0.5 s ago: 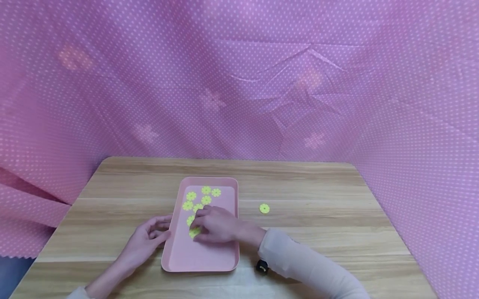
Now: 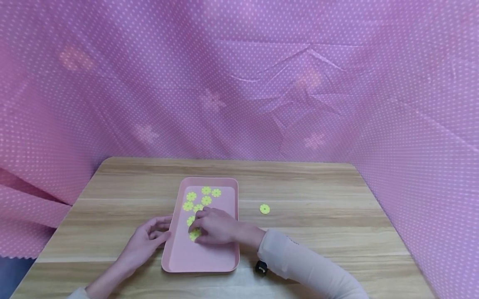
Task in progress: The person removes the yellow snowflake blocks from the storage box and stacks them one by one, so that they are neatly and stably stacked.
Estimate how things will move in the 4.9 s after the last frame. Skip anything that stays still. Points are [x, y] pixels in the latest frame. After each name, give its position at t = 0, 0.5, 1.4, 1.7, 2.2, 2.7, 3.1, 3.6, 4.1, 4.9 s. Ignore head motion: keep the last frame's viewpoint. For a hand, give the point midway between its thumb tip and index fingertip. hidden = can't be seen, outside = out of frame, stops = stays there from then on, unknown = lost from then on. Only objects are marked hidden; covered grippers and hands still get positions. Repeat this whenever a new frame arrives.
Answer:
yellow snowflake block: [195, 234] [199, 234] [206, 229] [212, 222] [228, 213] [245, 206] [260, 203] [264, 209] [266, 211] [266, 214]
right hand: [190, 237] [194, 236] [205, 226] [212, 220] [228, 210] [246, 204] [259, 202] [263, 206] [265, 208] [265, 210]

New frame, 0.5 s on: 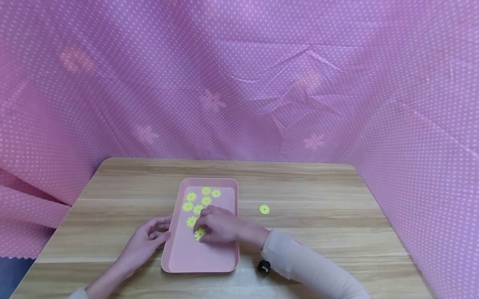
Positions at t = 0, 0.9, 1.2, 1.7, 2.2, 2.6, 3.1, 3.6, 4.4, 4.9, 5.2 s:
yellow snowflake block: [199, 234] [206, 229] [212, 222] [228, 213] [245, 206] [259, 204] [264, 209] stops
right hand: [194, 236] [205, 226] [212, 220] [228, 211] [246, 204] [258, 202] [263, 206] [265, 208] [264, 211] [261, 206] [252, 203]

